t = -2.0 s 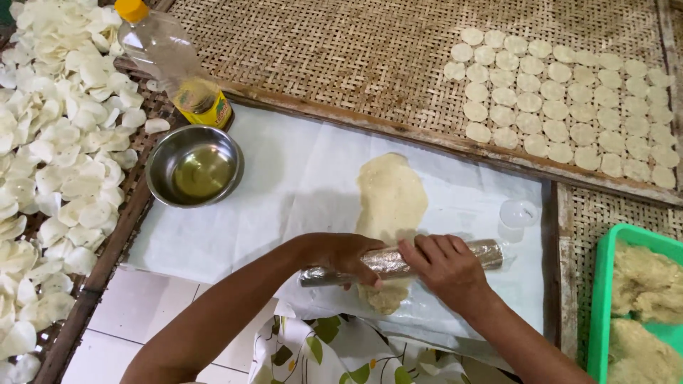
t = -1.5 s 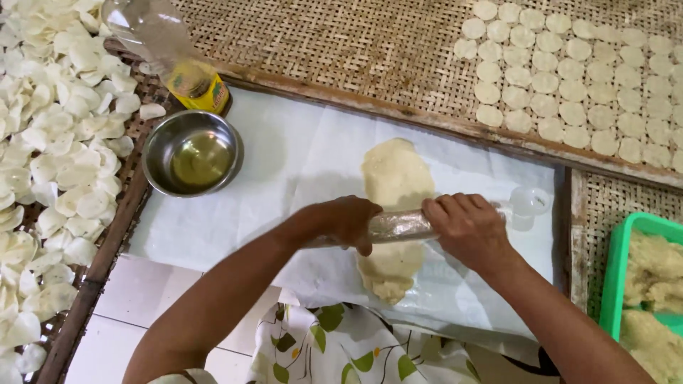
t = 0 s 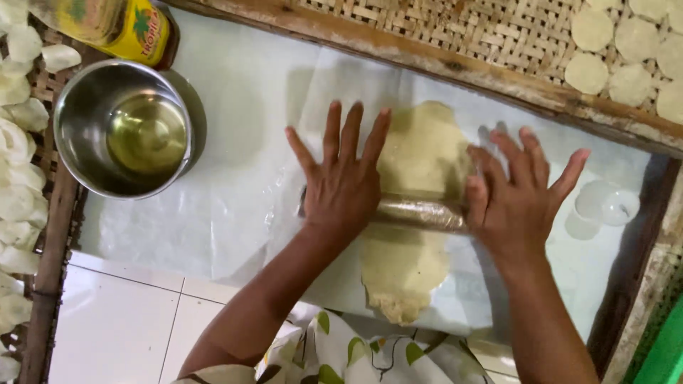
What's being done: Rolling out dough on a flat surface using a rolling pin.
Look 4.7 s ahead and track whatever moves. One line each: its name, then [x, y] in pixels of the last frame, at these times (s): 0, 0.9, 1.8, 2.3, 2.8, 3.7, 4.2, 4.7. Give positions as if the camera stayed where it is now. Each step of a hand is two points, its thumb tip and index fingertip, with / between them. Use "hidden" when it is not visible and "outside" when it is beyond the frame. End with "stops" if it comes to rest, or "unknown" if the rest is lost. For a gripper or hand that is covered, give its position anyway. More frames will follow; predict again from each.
plastic-wrapped wooden rolling pin: [416, 212] [412, 285] [432, 243] [431, 188] [432, 147] [432, 189] [432, 119] [438, 141]
left hand: [359, 174]/[384, 113] [352, 287]/[376, 270] [380, 249]/[400, 224] [390, 171]/[396, 127] [364, 97]/[413, 43] [379, 212]/[373, 165] [392, 83]/[409, 29] [404, 127]/[402, 74]
right hand: [473, 172]/[470, 152] [452, 305]/[458, 271] [466, 263]/[468, 223] [481, 171]/[472, 139] [480, 128]/[504, 76] [447, 228]/[478, 176] [477, 99]/[494, 55] [473, 133]/[506, 93]

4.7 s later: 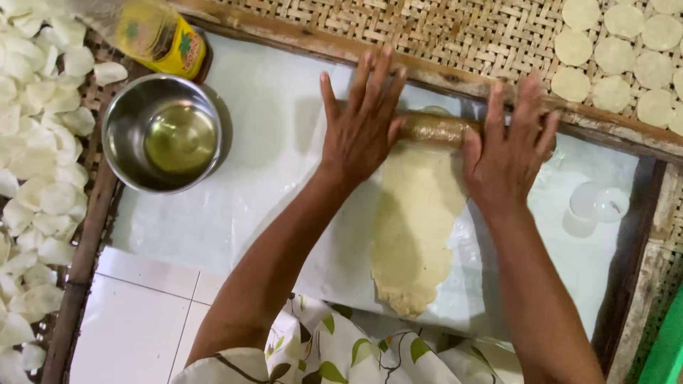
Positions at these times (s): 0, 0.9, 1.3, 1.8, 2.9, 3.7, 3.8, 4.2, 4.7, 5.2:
plastic-wrapped wooden rolling pin: [438, 131] [441, 166] [431, 196] [427, 245] [422, 272] [418, 273] [420, 258] [416, 279] [427, 197] [424, 273]
left hand: [405, 119]/[403, 67] [419, 123]/[411, 66] [403, 188]/[400, 144] [412, 194]/[399, 144] [385, 258]/[381, 214] [382, 257]/[372, 219] [381, 233]/[379, 189] [381, 267]/[366, 224] [373, 160]/[379, 97] [383, 277]/[374, 239]
right hand: [470, 124]/[501, 85] [465, 116]/[489, 58] [468, 181]/[477, 147] [454, 212]/[460, 168] [452, 259]/[452, 226] [444, 266]/[452, 228] [449, 237]/[451, 202] [442, 282]/[449, 244] [457, 143]/[460, 102] [434, 299]/[459, 254]

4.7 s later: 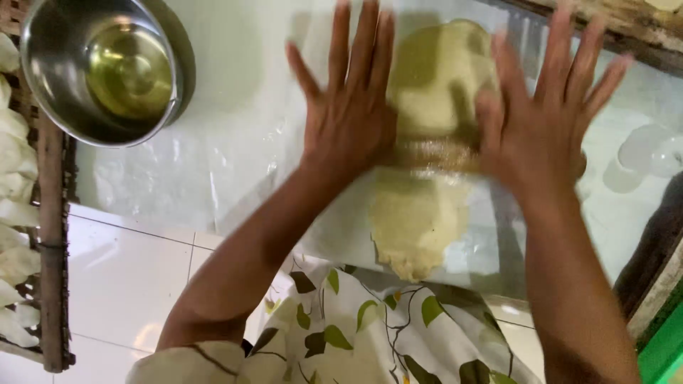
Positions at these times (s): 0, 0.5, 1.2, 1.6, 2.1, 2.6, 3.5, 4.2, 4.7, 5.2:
plastic-wrapped wooden rolling pin: [444, 156] [437, 246] [454, 127] [435, 228] [438, 171] [453, 113] [456, 70] [467, 160] [472, 118] [441, 195]
left hand: [377, 107]/[386, 17] [387, 249]/[378, 208] [395, 18]/outside [386, 227]/[372, 185] [398, 150]/[377, 85] [397, 10]/outside [402, 35]/outside [379, 191]/[392, 143] [439, 88]/[438, 10] [392, 206]/[394, 164]
right hand: [489, 83]/[499, 21] [446, 275]/[479, 224] [498, 55]/outside [430, 264]/[470, 202] [472, 176]/[506, 113] [509, 52]/outside [518, 59]/[525, 2] [487, 218]/[511, 165] [522, 82]/[535, 28] [481, 216]/[488, 184]

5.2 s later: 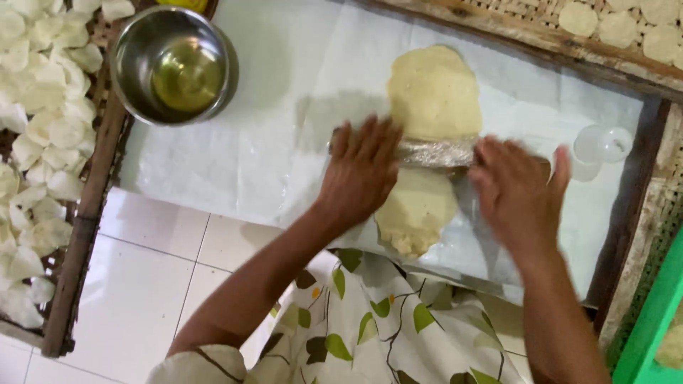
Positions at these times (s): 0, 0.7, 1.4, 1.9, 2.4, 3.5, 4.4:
plastic-wrapped wooden rolling pin: [440, 155] [428, 213] [438, 138] [440, 186] [449, 122] [448, 103] [438, 89]
left hand: [397, 166]/[399, 127] [376, 228]/[376, 191] [380, 92]/[380, 26] [403, 185]/[386, 132] [407, 64]/[432, 3] [407, 31]/outside [388, 98]/[396, 75]
right hand: [474, 172]/[480, 146] [462, 229]/[469, 197] [468, 80]/[466, 43] [446, 195]/[469, 143] [462, 68]/[470, 15] [472, 39]/outside [473, 115]/[483, 84]

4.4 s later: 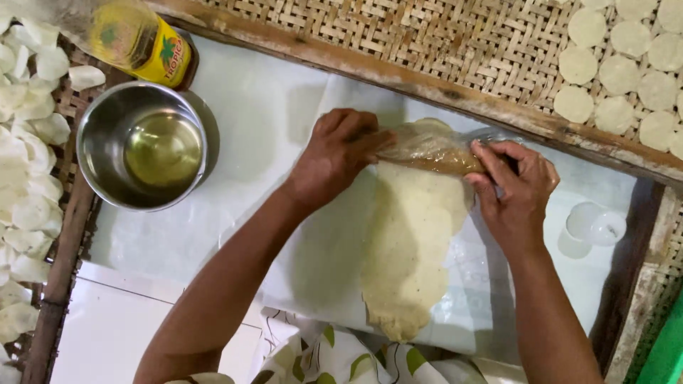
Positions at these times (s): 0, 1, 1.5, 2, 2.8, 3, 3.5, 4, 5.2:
plastic-wrapped wooden rolling pin: [432, 151] [441, 181] [391, 208] [372, 351] [339, 287] [328, 280] [318, 270] [272, 220] [239, 197]
left hand: [383, 159]/[391, 138] [370, 171]/[398, 151] [426, 269]/[350, 182] [375, 287]/[384, 229] [354, 225]/[345, 188] [344, 209]/[318, 182] [282, 129]/[269, 132] [297, 144]/[265, 134] [305, 113]/[269, 72]
right hand: [467, 177]/[476, 147] [484, 196]/[490, 157] [422, 271]/[457, 215] outside/[356, 351] [347, 377]/[349, 337] [342, 362]/[373, 286] [382, 365]/[390, 301] [399, 364]/[397, 319] [605, 239]/[616, 215]

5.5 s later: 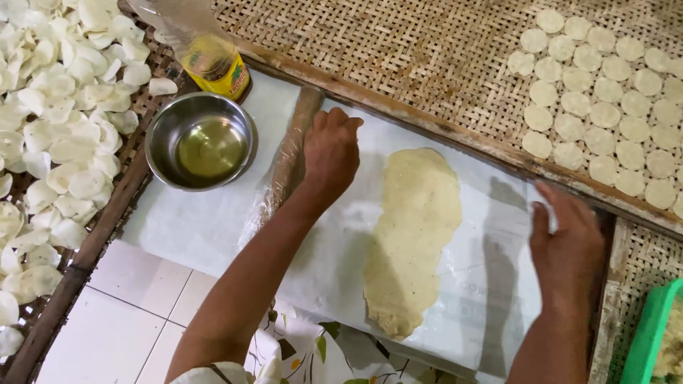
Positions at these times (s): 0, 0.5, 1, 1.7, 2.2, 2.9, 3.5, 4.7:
small clear plastic cup: [544, 217] [558, 243] [484, 203] [439, 190] [526, 225] [524, 214] stops
left hand: [343, 134]/[356, 121] [373, 167]/[379, 151] [394, 166]/[399, 167] [394, 167]/[398, 157] [398, 173]/[413, 160] [405, 164]/[409, 154] [390, 171]/[388, 158] [404, 178]/[406, 174]
right hand: [542, 207]/[538, 183] [551, 257]/[564, 227] [482, 217]/[484, 186] [448, 209]/[445, 172] [529, 241]/[537, 208] [439, 166]/[436, 150] [461, 196]/[461, 192] [442, 178]/[443, 171]

